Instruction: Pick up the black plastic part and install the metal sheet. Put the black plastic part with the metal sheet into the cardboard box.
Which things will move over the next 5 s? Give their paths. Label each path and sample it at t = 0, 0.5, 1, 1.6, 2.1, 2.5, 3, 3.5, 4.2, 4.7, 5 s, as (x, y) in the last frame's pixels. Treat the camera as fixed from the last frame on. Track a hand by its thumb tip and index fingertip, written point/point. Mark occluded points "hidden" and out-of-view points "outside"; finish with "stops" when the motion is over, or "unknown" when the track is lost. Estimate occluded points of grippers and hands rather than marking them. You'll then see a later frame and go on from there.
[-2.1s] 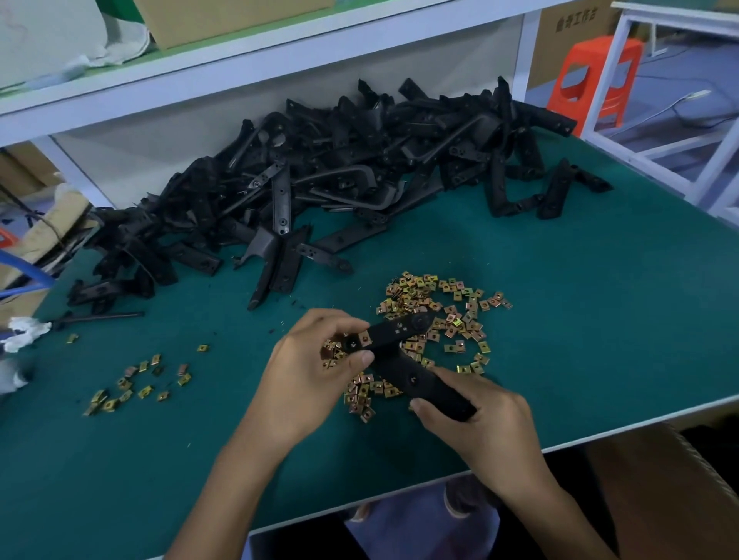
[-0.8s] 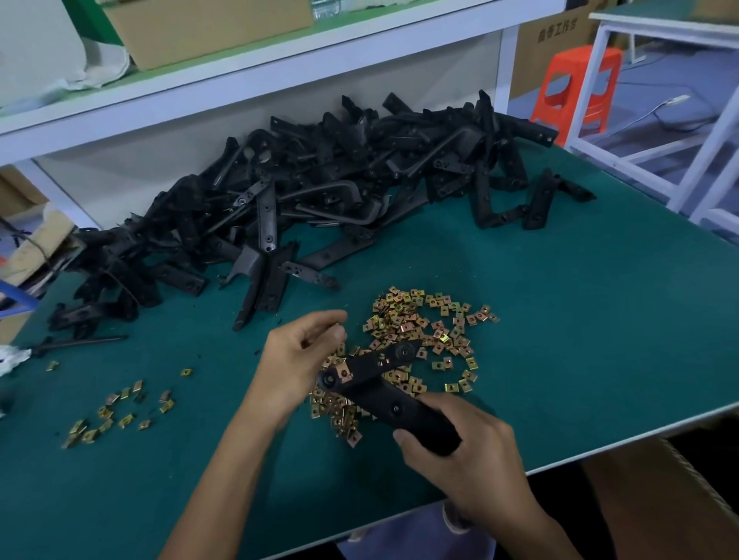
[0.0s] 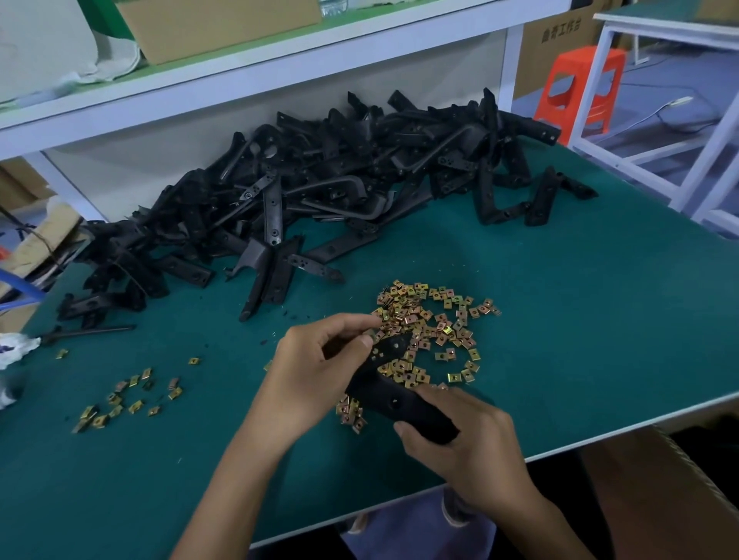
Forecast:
black plastic bracket: (387, 395) (387, 394) (391, 394) (408, 384) (646, 550) outside hidden hidden hidden hidden hidden
black plastic bracket: (257, 279) (257, 279) (257, 279) (257, 279) (257, 279) (257, 279) (257, 279) (257, 279) (336, 255) (480, 334) (448, 348)
brass metal clip: (372, 335) (373, 337) (375, 342) (395, 336) (651, 489) outside hidden hidden hidden hidden hidden
left hand: (367, 335)/(386, 321) (373, 340)/(389, 325) (391, 367)/(390, 325) (400, 357)/(394, 326) (625, 516)/(643, 476) outside (556, 432)/(560, 416) (272, 318)/(249, 302) (311, 326)/(310, 290) (362, 337)/(367, 322) (348, 334)/(358, 336)
right hand: (400, 428)/(408, 410) (402, 428)/(410, 415) (404, 423)/(408, 410) (410, 416)/(416, 388) outside outside (730, 519)/outside (430, 400)/(431, 391) (416, 390)/(419, 372) (456, 376)/(471, 356) (436, 395)/(450, 357)

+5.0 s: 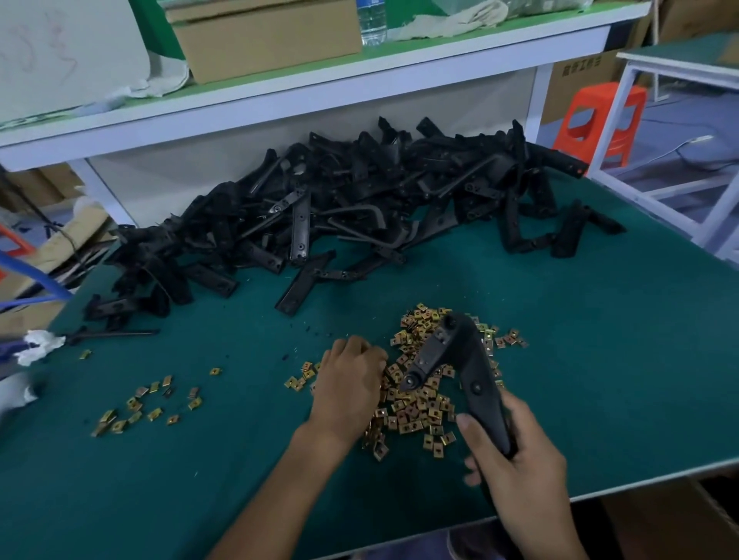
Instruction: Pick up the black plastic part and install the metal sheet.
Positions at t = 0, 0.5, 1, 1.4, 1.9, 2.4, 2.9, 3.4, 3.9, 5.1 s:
black plastic bracket: (477, 379) (458, 382) (452, 390) (447, 390) (447, 392) (454, 389) (450, 387) (450, 392) (449, 394) (456, 389)
brass metal clip: hidden hidden (388, 374) (387, 383) (393, 385) (403, 393) (399, 391) (395, 396) (396, 398) (430, 358)
left hand: (371, 355)/(380, 358) (382, 359)/(388, 345) (383, 379)/(387, 365) (380, 382)/(389, 369) (385, 389)/(393, 378) (377, 382)/(388, 373) (373, 351)/(370, 352) (393, 355)/(400, 348) (392, 359)/(401, 352) (431, 352)/(413, 343)
right hand: (467, 428)/(481, 389) (460, 431)/(472, 377) (457, 431)/(469, 384) (456, 432)/(460, 394) (454, 433)/(455, 390) (455, 435)/(464, 390) (452, 429)/(466, 386) (453, 436)/(461, 389) (454, 434)/(459, 391) (460, 425)/(469, 385)

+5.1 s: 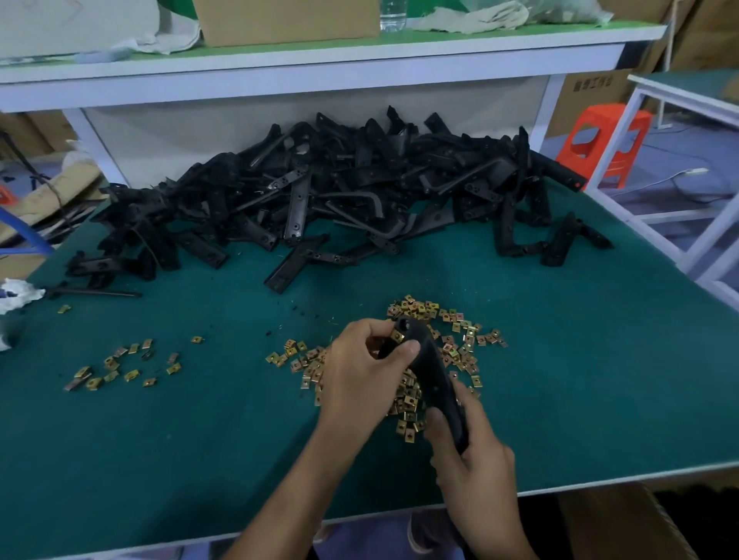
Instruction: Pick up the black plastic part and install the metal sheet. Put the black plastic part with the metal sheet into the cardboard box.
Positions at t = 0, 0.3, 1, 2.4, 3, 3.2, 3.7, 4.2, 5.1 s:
black plastic bracket: (434, 379) (458, 375) (581, 514) hidden hidden hidden hidden hidden hidden
black plastic bracket: (292, 264) (292, 264) hidden (278, 241) (504, 373) (463, 391) (430, 402) (429, 409) (429, 411)
brass metal clip: (413, 346) (422, 337) (575, 442) hidden hidden hidden hidden hidden hidden
brass metal clip: (397, 336) (457, 325) (629, 456) hidden hidden hidden hidden hidden hidden
brass metal clip: hidden hidden hidden hidden hidden hidden (362, 328) (385, 353) (392, 359)
left hand: (414, 340)/(398, 330) (437, 351)/(424, 312) (556, 451)/(569, 410) (266, 265)/(245, 264) (406, 368)/(400, 390) (357, 327)/(359, 324) (357, 327)/(364, 316) (374, 352)/(395, 338) (380, 354)/(397, 346)
right hand: (434, 413)/(447, 375) (447, 406)/(441, 392) (536, 538)/(553, 522) (464, 409)/(461, 393) (476, 381)/(469, 374) (440, 408)/(464, 372) (428, 427)/(436, 402) (450, 417)/(442, 409) (451, 415)/(443, 414)

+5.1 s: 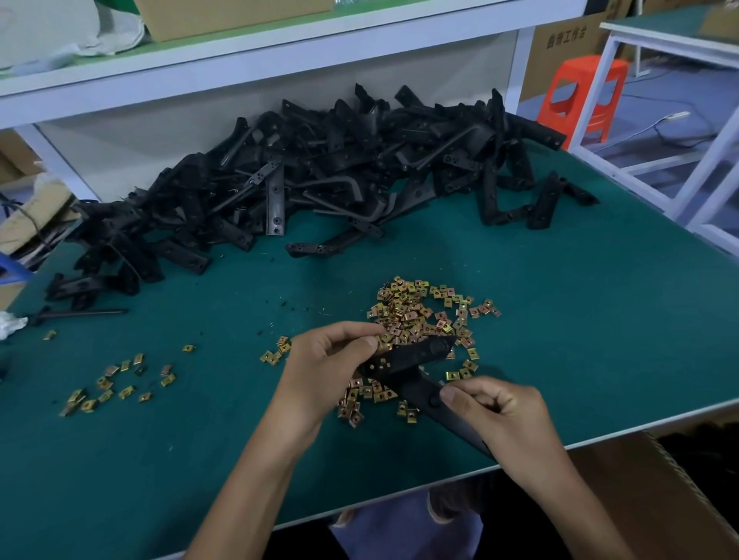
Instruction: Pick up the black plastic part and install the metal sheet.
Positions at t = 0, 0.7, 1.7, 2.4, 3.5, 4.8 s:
black plastic bracket: (424, 390) (428, 390) (423, 393) (423, 397) (425, 406) (436, 397)
brass metal clip: (383, 343) (388, 356) (382, 364) (379, 367) (374, 382) hidden
brass metal clip: hidden hidden (365, 304) (389, 319) (408, 351) (420, 347)
left hand: (372, 339)/(387, 329) (395, 368)/(396, 342) (357, 298)/(375, 295) (381, 317)/(396, 320) (411, 348)/(433, 331) (426, 361)/(412, 343)

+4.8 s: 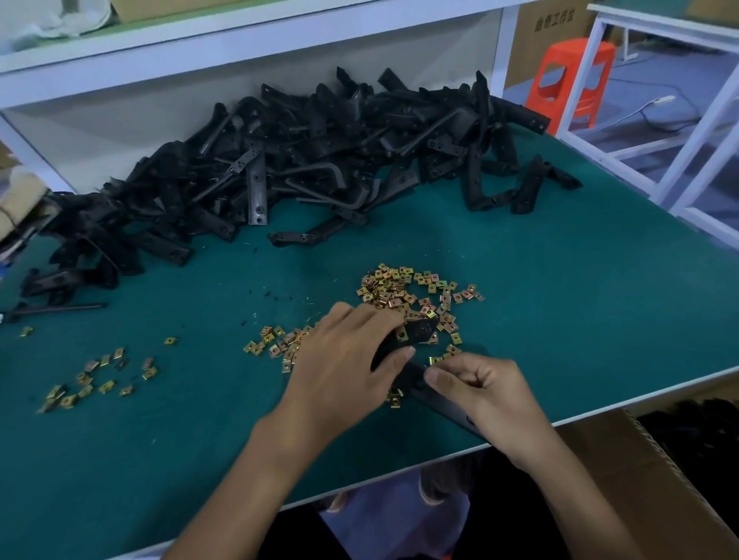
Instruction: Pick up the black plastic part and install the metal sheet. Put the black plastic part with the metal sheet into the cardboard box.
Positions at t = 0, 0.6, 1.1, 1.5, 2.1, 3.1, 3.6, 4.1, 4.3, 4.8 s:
black plastic bracket: (418, 381) (514, 416) outside hidden hidden hidden hidden hidden hidden hidden
black plastic bracket: (315, 233) (315, 233) (315, 233) (315, 233) (315, 233) (334, 254) (462, 306) (449, 311) stops
brass metal clip: hidden (477, 353) outside hidden hidden hidden hidden hidden hidden hidden
brass metal clip: (402, 333) (523, 356) outside hidden hidden hidden hidden hidden hidden hidden
left hand: (407, 346)/(393, 329) (486, 374)/(472, 341) (686, 504)/(679, 434) (407, 341)/(413, 314) (298, 244)/(292, 232) (293, 264)/(300, 268) (349, 285)/(353, 286) (357, 280)/(349, 289) (346, 285)/(348, 276) (323, 304)/(325, 286)
right hand: (429, 368)/(428, 378) (529, 424)/(528, 426) outside (562, 416)/(559, 401) (456, 367)/(455, 356) (456, 346)/(482, 307) (449, 342)/(457, 347) (439, 349)/(451, 349) stops

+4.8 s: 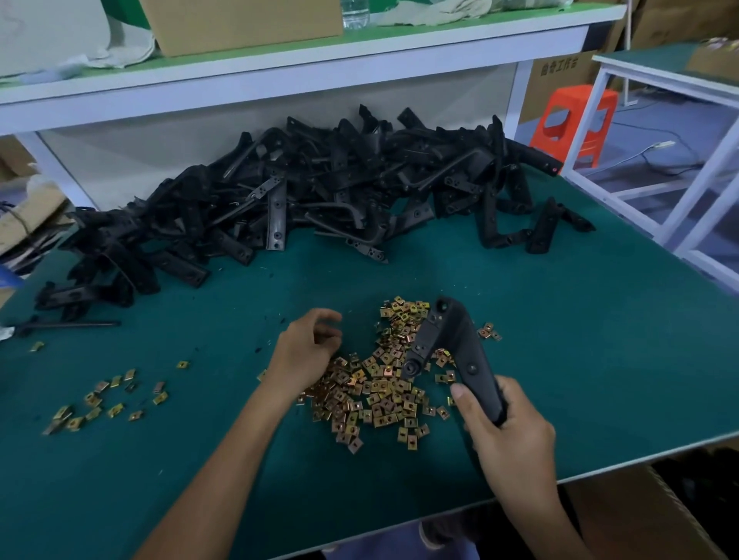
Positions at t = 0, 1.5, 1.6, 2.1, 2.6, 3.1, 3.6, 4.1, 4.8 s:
black plastic bracket: (468, 352) (459, 359) (456, 360) (474, 354) (469, 356) (461, 360) (459, 360) (458, 361) (625, 506)
brass metal clip: hidden (404, 354) (404, 358) (426, 347) (420, 349) (410, 360) (409, 360) (491, 385) (635, 430)
brass metal clip: hidden hidden hidden hidden (379, 317) (408, 312) (415, 319) (431, 330) (697, 449)
left hand: (339, 335)/(342, 317) (395, 355)/(407, 341) (396, 356)/(404, 339) (361, 317)/(369, 316) (376, 315)/(380, 314) (398, 309)/(415, 311) (407, 318)/(425, 304) (426, 317)/(436, 294) (625, 442)/(649, 421)
right hand: (458, 392)/(469, 395) (458, 392)/(462, 399) (454, 390)/(462, 401) (467, 386)/(476, 403) (466, 391)/(473, 401) (458, 393)/(470, 408) (460, 394)/(468, 404) (453, 394)/(463, 402) (562, 554)/(555, 528)

